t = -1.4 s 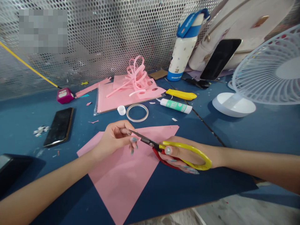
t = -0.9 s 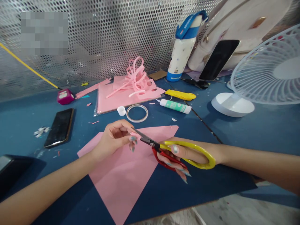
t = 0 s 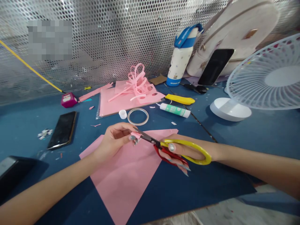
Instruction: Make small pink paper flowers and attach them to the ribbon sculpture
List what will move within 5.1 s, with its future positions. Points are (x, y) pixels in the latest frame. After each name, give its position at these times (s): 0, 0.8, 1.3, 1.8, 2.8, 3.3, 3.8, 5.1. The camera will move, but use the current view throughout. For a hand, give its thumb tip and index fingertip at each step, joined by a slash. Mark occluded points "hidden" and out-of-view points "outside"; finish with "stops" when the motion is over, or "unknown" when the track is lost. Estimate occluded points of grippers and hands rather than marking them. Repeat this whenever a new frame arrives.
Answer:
right hand: (167, 149)/(176, 160) (165, 148)/(176, 161) (161, 149)/(175, 160) (160, 150)/(175, 161) (174, 146)/(170, 164) (172, 145)/(168, 156) (163, 145)/(169, 159) unknown

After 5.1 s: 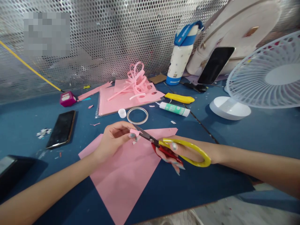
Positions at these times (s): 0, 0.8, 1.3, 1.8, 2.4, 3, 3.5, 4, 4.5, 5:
scissors with red and yellow handles: hidden hidden (168, 151) (166, 150) (167, 147) (166, 149) (166, 150) (167, 149) (166, 143) (164, 114)
small folded pink paper piece: (135, 133) (136, 135) (136, 135) (135, 135) (135, 134) (136, 135) (136, 136) (136, 135) (132, 129) (128, 124)
left hand: (136, 133)/(136, 132) (137, 138)/(136, 133) (137, 137)/(136, 132) (136, 137)/(135, 132) (135, 135)/(132, 129) (135, 136)/(131, 126) (136, 136)/(134, 131) (135, 134)/(132, 130) (133, 129)/(127, 125) (126, 122)/(123, 120)

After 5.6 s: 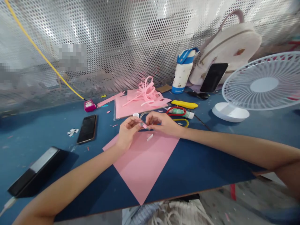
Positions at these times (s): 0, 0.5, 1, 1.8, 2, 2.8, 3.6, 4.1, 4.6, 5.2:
small folded pink paper piece: (144, 126) (146, 127) (146, 129) (146, 127) (146, 127) (148, 127) (148, 127) (149, 130) stops
left hand: (144, 124)/(140, 122) (146, 124)/(142, 123) (146, 126)/(143, 124) (147, 127)/(145, 126) (148, 127)/(145, 126) (148, 129)/(147, 127) (149, 129)/(147, 127) (146, 130)/(149, 129) stops
right hand: (145, 128)/(147, 125) (147, 129)/(149, 130) (150, 129)/(150, 132) (150, 126)/(150, 127) (150, 125)/(150, 127) (150, 125)/(151, 127) (151, 124)/(151, 126) (150, 128)/(150, 127) (151, 128)/(151, 129) (151, 130)/(150, 129)

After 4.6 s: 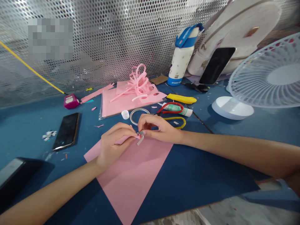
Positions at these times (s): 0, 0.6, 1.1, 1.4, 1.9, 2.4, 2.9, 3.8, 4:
small folded pink paper piece: (138, 136) (138, 136) (139, 137) (137, 135) (135, 131) stops
left hand: (135, 135)/(138, 137) (137, 134)/(138, 136) (135, 136)/(139, 138) (135, 133)/(138, 134) (138, 133)/(134, 131) (134, 133)/(138, 130) stops
right hand: (140, 133)/(141, 133) (140, 135)/(140, 134) (139, 134)/(140, 135) (139, 132)/(140, 134) (140, 129)/(140, 130) (140, 130)/(140, 131) (139, 131)/(141, 127) (138, 133)/(137, 126) (138, 133)/(137, 128)

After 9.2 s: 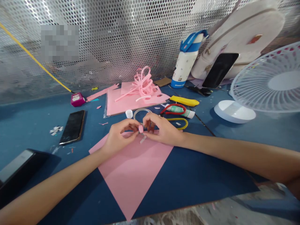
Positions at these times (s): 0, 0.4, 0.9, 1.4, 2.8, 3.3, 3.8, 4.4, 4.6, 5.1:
small folded pink paper piece: (141, 129) (141, 129) (141, 130) (141, 129) (142, 135) (142, 134) (142, 133) (141, 133) (141, 135) (141, 132)
left hand: (138, 131)/(141, 128) (139, 132)/(140, 128) (138, 132)/(141, 128) (136, 130)/(141, 128) (140, 133)/(141, 135) (145, 136)/(140, 131) (143, 132)/(139, 131) (144, 136)/(139, 130) (144, 140)/(138, 132) (144, 137)/(139, 131)
right hand: (142, 134)/(145, 128) (142, 133)/(144, 127) (141, 128)/(145, 127) (141, 127)/(144, 127) (141, 133)/(143, 132) (142, 135)/(144, 135) (142, 133)/(144, 133) (141, 133)/(143, 132) (142, 136)/(142, 134) (141, 141)/(143, 135)

